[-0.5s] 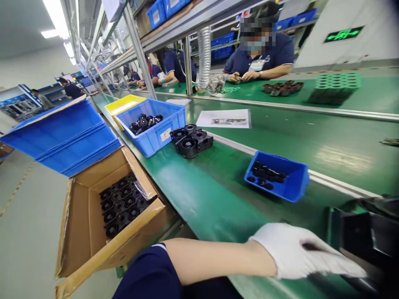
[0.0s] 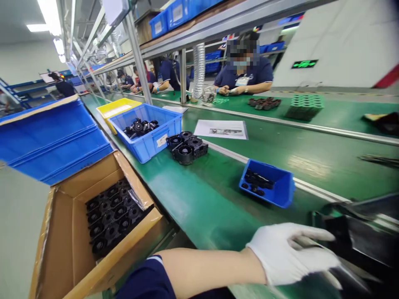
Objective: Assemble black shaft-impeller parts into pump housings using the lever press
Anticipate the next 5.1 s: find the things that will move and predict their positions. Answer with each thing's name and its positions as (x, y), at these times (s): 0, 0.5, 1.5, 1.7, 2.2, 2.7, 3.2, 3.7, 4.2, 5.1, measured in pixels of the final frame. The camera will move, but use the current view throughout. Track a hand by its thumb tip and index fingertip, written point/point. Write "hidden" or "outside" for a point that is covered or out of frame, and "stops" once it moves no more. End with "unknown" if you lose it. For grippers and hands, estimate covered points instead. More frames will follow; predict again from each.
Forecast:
black impeller with metal shaft: hidden (367, 292) outside outside hidden hidden outside outside outside outside
black pump housing: hidden hidden (304, 279) (307, 285) (301, 281) outside outside outside outside outside
small black bushing: hidden (321, 251) outside outside hidden outside hidden hidden hidden hidden
left hand: (345, 273)/(332, 239) (202, 159)/(199, 149) (320, 293)/(302, 278) (323, 291)/(304, 280) (324, 292)/(298, 276) (351, 284)/(328, 270) (330, 253)/(339, 259) outside outside outside/(349, 259)

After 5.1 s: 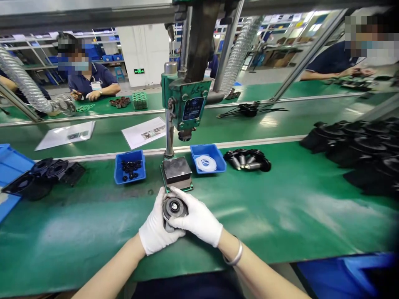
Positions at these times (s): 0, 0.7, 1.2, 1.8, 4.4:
black pump housing: (174, 213) (173, 212) (175, 209) (180, 213) (186, 235)
left hand: (183, 230)/(160, 187) (182, 225)/(159, 188) (183, 222)/(161, 188) (163, 219)/(151, 192) (181, 213)/(181, 196)
right hand: (171, 221)/(170, 188) (190, 218)/(185, 201) (200, 207)/(191, 198) (179, 233)/(173, 218) (198, 222)/(190, 209)

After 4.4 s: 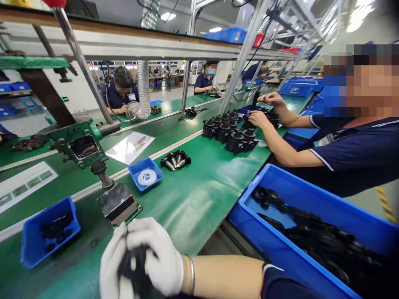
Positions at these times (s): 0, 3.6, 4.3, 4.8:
black pump housing: (136, 270) hidden (141, 246) (140, 247)
left hand: (127, 248)/(127, 227) (120, 288)/(102, 251) (148, 256)/(123, 228) (148, 256)/(127, 229)

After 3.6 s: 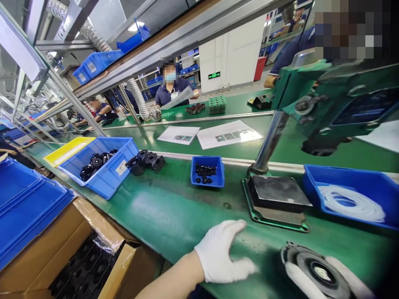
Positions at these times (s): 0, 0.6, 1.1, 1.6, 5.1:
black impeller with metal shaft: hidden (310, 269) (304, 267) (322, 271) (353, 280)
black pump housing: hidden (310, 281) (303, 279) (322, 287) (355, 297)
left hand: (259, 276)/(249, 225) outside/(287, 233) outside/(291, 239) (309, 276)/(310, 250) unknown

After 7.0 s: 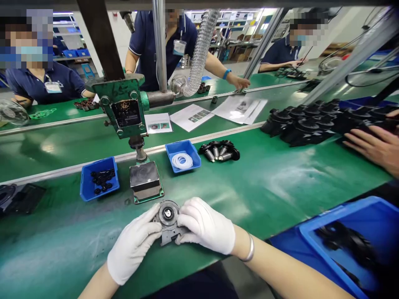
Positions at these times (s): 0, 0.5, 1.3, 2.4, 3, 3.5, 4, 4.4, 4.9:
black pump housing: (169, 222) (168, 220) (169, 217) hidden hidden (166, 218) (165, 217) (162, 218) (157, 226)
black pump cover with spout: hidden hidden hidden hidden (247, 199) (218, 209) (200, 215) (174, 206) (158, 210)
left hand: (157, 231)/(162, 228) (169, 245)/(147, 193) (173, 227)/(154, 192) unknown
right hand: (177, 244)/(178, 223) (186, 212)/(183, 199) (212, 192)/(203, 208) (351, 254)/(356, 254) (262, 196)/(258, 184) (223, 214)/(227, 194) (198, 224)/(193, 205) (175, 200)/(169, 189) (155, 212)/(152, 198)

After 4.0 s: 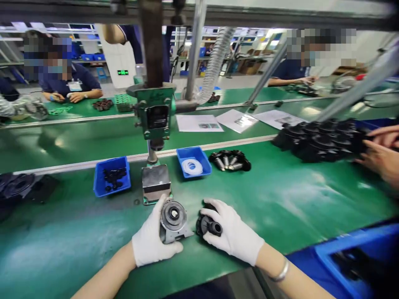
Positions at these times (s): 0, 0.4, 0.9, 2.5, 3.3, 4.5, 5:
black pump housing: (175, 222) (171, 223) (167, 231) (167, 235) (158, 171) (152, 170) (151, 168)
black pump cover with spout: (209, 224) (187, 211) (170, 214) (166, 218) (158, 158) (154, 159) (153, 157)
press lever with red knob: (196, 50) (196, 50) (196, 50) (196, 50) hidden (216, 97) (219, 118)
left hand: (176, 246)/(163, 195) (177, 248)/(166, 198) (176, 246)/(166, 197) (165, 231)/(160, 197) (162, 177)/(152, 150) (158, 178)/(147, 151) (159, 180)/(148, 151)
right hand: (207, 233)/(202, 213) (188, 205)/(182, 193) (166, 216)/(164, 201) (177, 208)/(174, 174) unknown

